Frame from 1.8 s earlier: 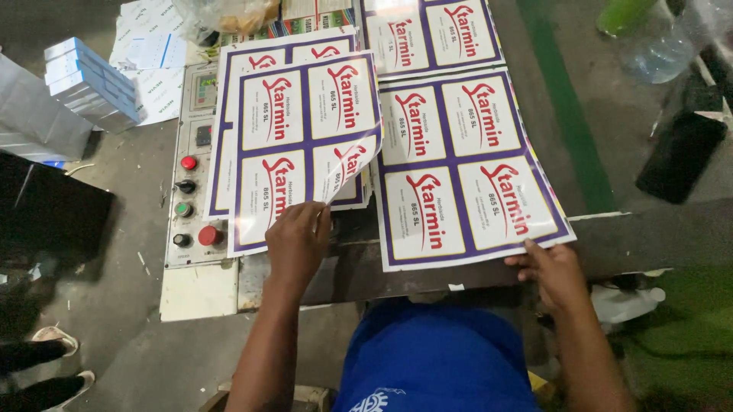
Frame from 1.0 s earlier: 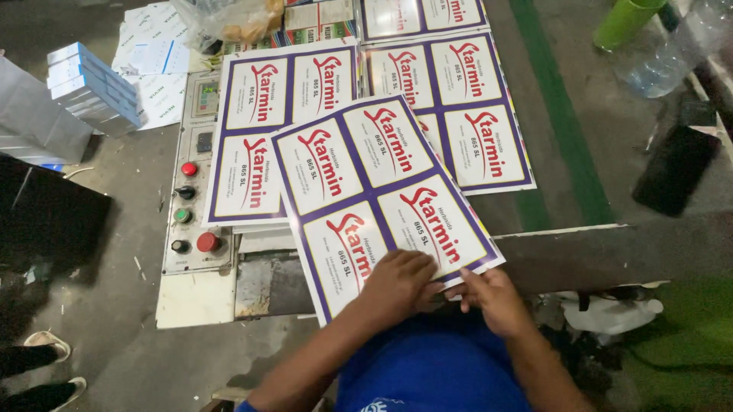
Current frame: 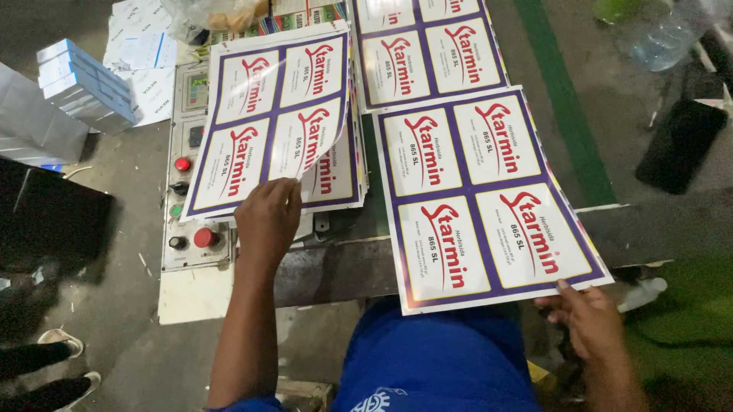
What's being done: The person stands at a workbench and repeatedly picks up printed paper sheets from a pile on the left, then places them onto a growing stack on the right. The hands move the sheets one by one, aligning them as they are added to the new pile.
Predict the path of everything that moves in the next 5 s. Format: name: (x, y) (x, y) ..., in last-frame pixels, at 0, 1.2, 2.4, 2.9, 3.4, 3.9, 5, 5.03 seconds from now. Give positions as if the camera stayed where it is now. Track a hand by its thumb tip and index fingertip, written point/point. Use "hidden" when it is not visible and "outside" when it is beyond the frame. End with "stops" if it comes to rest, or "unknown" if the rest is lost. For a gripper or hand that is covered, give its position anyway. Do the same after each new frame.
Starmin printed label sheet: (470, 190) (419, 21) (419, 21) (419, 21) (419, 21) hidden hidden hidden
Starmin printed label sheet: (275, 117) (373, 193) (465, 192) (447, 151) (426, 50) stops
Starmin printed label sheet: hidden (281, 120) (277, 118) (303, 149) (351, 189) (413, 183) (449, 169) (449, 166)
Starmin printed label sheet: hidden hidden hidden hidden (276, 115) (276, 115) (289, 122) (293, 124)
left hand: (298, 188)/(296, 186) (442, 285)/(438, 266) (305, 192)/(302, 191) (325, 208)/(322, 208) (429, 274)/(424, 266) (343, 209)/(338, 198) (317, 195)/(315, 196) (319, 196)/(317, 197)
right hand: (561, 285)/(557, 280) (469, 270)/(460, 265) (562, 285)/(555, 277) (524, 227)/(519, 224) (460, 274)/(446, 259) (523, 264)/(515, 259) (540, 259)/(535, 252) (538, 254)/(533, 247)

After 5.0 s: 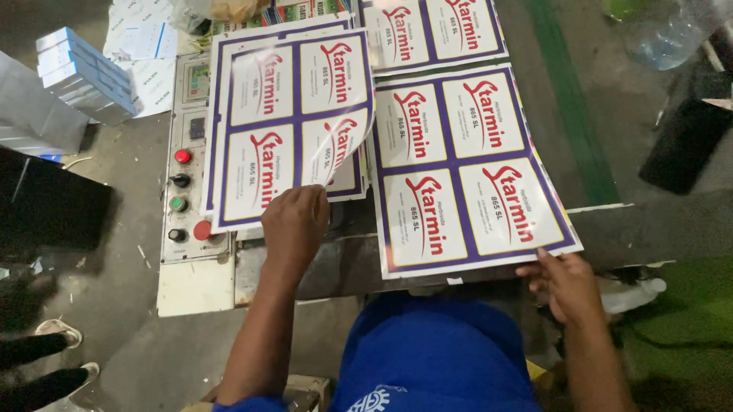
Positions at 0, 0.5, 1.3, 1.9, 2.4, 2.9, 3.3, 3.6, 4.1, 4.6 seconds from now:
Starmin printed label sheet: (456, 164) (432, 40) (432, 40) (432, 40) (432, 40) (432, 40) (432, 40) (432, 40) (432, 40) hidden
Starmin printed label sheet: (298, 120) (331, 153) (435, 173) (470, 181) (449, 157) (379, 120) stops
Starmin printed label sheet: hidden hidden (281, 108) (281, 111) (281, 109) (316, 156) (357, 203) (415, 188) (464, 191) (427, 174)
Starmin printed label sheet: hidden hidden hidden hidden hidden hidden (260, 106) (260, 106) (267, 105) (251, 121)
left hand: (322, 193)/(320, 194) (377, 240)/(374, 234) (335, 198)/(329, 186) (304, 179)/(299, 178) (296, 170)/(291, 169) (386, 234)/(382, 228) (441, 282)/(436, 263) (350, 201)/(345, 185) (313, 185)/(314, 186) (288, 185)/(285, 187)
right hand: (540, 253)/(535, 246) (509, 248)/(502, 236) (534, 262)/(526, 258) (566, 278)/(558, 273) (532, 242)/(527, 239) (494, 244)/(487, 231) (470, 263)/(463, 259) (527, 264)/(519, 259) (577, 274)/(571, 265) (522, 248)/(516, 242)

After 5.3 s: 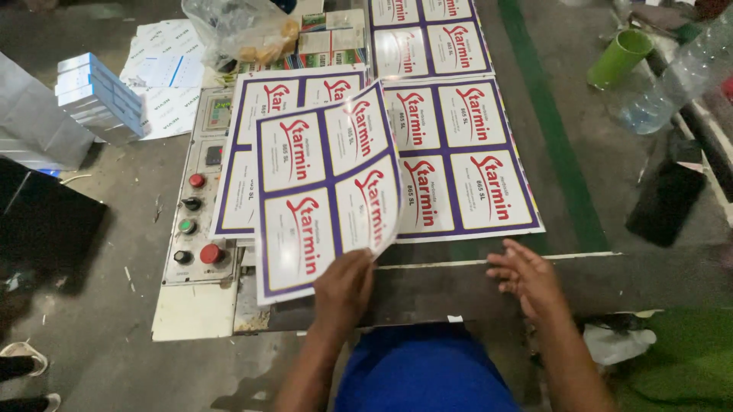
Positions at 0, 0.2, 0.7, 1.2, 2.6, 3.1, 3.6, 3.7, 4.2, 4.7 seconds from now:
Starmin printed label sheet: (330, 183) (360, 212) (408, 218) (487, 216) (466, 62) stops
Starmin printed label sheet: hidden (299, 142) (299, 142) (310, 141) (384, 222) (470, 214) (481, 215) (477, 215) (468, 175) (469, 67)
Starmin printed label sheet: hidden hidden hidden hidden (304, 146) (304, 146) (296, 137) (301, 143) (324, 176) (375, 218)
left hand: (371, 264)/(367, 254) (423, 295)/(422, 285) (372, 248)/(372, 239) (336, 225)/(338, 218) (439, 304)/(434, 286) (333, 241)/(328, 221) (308, 206)/(303, 211) (317, 218)/(313, 223) (335, 241)/(330, 241) (452, 312)/(449, 299)
right hand: (511, 251)/(505, 243) (454, 296)/(444, 281) (508, 293)/(502, 290) (584, 312)/(579, 304) (459, 290)/(450, 287) (558, 298)/(555, 292) (563, 309)/(560, 302) (555, 309)/(553, 302) (526, 255)/(524, 251) (458, 301)/(446, 297)

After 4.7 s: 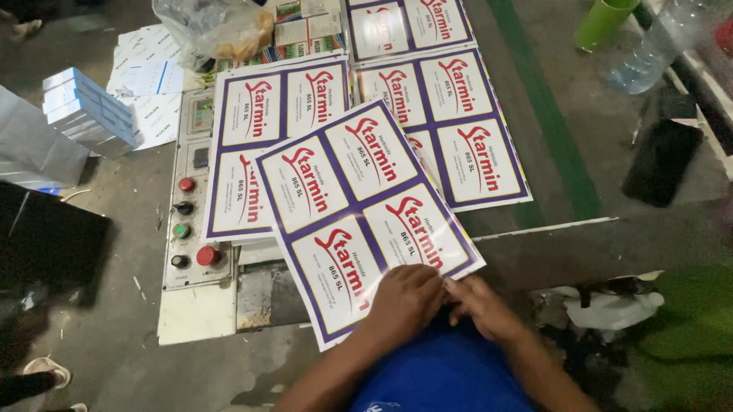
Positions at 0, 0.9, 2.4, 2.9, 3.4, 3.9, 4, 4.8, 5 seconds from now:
Starmin printed label sheet: (357, 208) (463, 197) (415, 55) (415, 55) (415, 55) (415, 55) (415, 55) (415, 55) hidden
Starmin printed label sheet: (282, 137) (281, 137) (354, 209) (435, 189) (465, 196) (444, 178) (440, 170) outside outside
Starmin printed label sheet: hidden hidden (286, 146) (286, 146) (287, 151) (296, 174) (297, 174) (369, 204) (413, 192)
left hand: (443, 297)/(439, 283) (300, 212)/(296, 215) (440, 297)/(432, 281) (325, 253)/(314, 223) (297, 217)/(292, 215) (314, 233)/(307, 237) (315, 236)/(310, 238) (389, 262)/(386, 252) (329, 219)/(324, 211)
right hand: (453, 283)/(441, 280) (558, 286)/(551, 279) (446, 283)/(436, 280) (534, 274)/(529, 269) (564, 287)/(558, 283) (528, 264)/(526, 261) (523, 250)/(520, 244) (469, 269)/(461, 268) (509, 269)/(502, 266)

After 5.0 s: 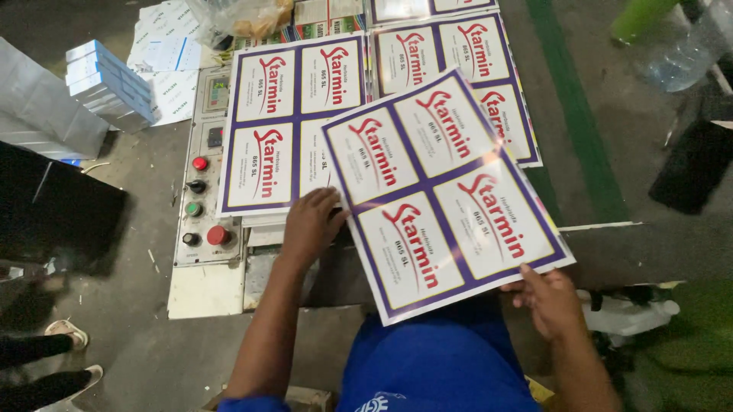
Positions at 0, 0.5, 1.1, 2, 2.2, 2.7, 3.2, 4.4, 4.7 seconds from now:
Starmin printed label sheet: (428, 185) (489, 189) (467, 184) (433, 106) stops
Starmin printed label sheet: (298, 118) (298, 118) (298, 117) (325, 180) (341, 182) (409, 162) (466, 173) outside outside
Starmin printed label sheet: hidden hidden hidden (236, 116) (236, 116) (236, 116) (282, 114) (289, 103) (330, 132)
left hand: (342, 209)/(337, 200) (331, 207)/(323, 185) (298, 173)/(289, 179) (420, 251)/(418, 240) (433, 259)/(429, 247) (358, 211)/(357, 203) (334, 210)/(334, 208) (410, 229)/(408, 223) (433, 253)/(428, 240)
right hand: (522, 268)/(515, 265) (579, 288)/(576, 279) (542, 277)/(537, 274) (450, 250)/(443, 236) (448, 239)/(441, 237) (504, 235)/(499, 231) (551, 267)/(545, 262) (456, 239)/(449, 228) (444, 240)/(435, 239)

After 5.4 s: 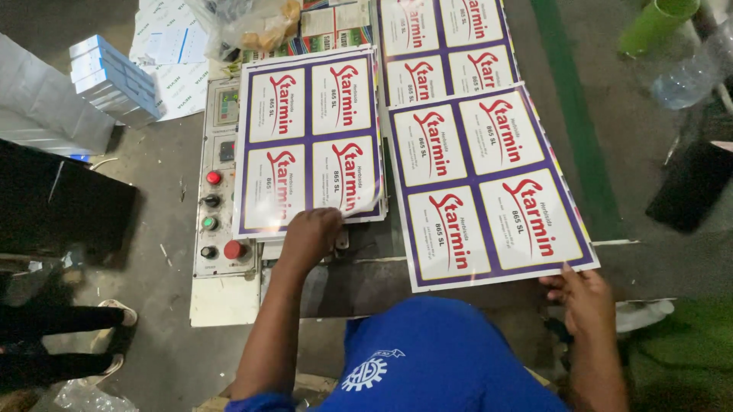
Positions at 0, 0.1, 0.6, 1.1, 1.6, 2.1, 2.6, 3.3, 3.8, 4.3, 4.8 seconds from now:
Starmin printed label sheet: (474, 180) (480, 180) (461, 173) (446, 43) (446, 43) (446, 43) (446, 43) (446, 43) (446, 43) hidden hidden
Starmin printed label sheet: (309, 140) (308, 135) (313, 142) (317, 151) (376, 185) (463, 173) (481, 180) (460, 126) stops
Starmin printed label sheet: hidden hidden hidden hidden (299, 132) (299, 132) (307, 136) (295, 126) (366, 187) (432, 174) (472, 189)
left hand: (339, 223)/(337, 218) (329, 211)/(328, 211) (317, 198)/(312, 198) (353, 223)/(350, 218) (430, 269)/(429, 248) (349, 229)/(341, 210) (322, 199)/(315, 202) (307, 191)/(303, 190) (448, 271)/(440, 251) (349, 233)/(338, 204) (312, 201)/(310, 198)
right hand: (564, 265)/(559, 259) (570, 269)/(565, 261) (550, 270)/(545, 262) (525, 242)/(525, 232) (461, 254)/(454, 251) (546, 259)/(541, 255) (558, 275)/(553, 269) (521, 237)/(514, 235) (456, 253)/(447, 253) (527, 254)/(520, 248) (563, 279)/(558, 273)

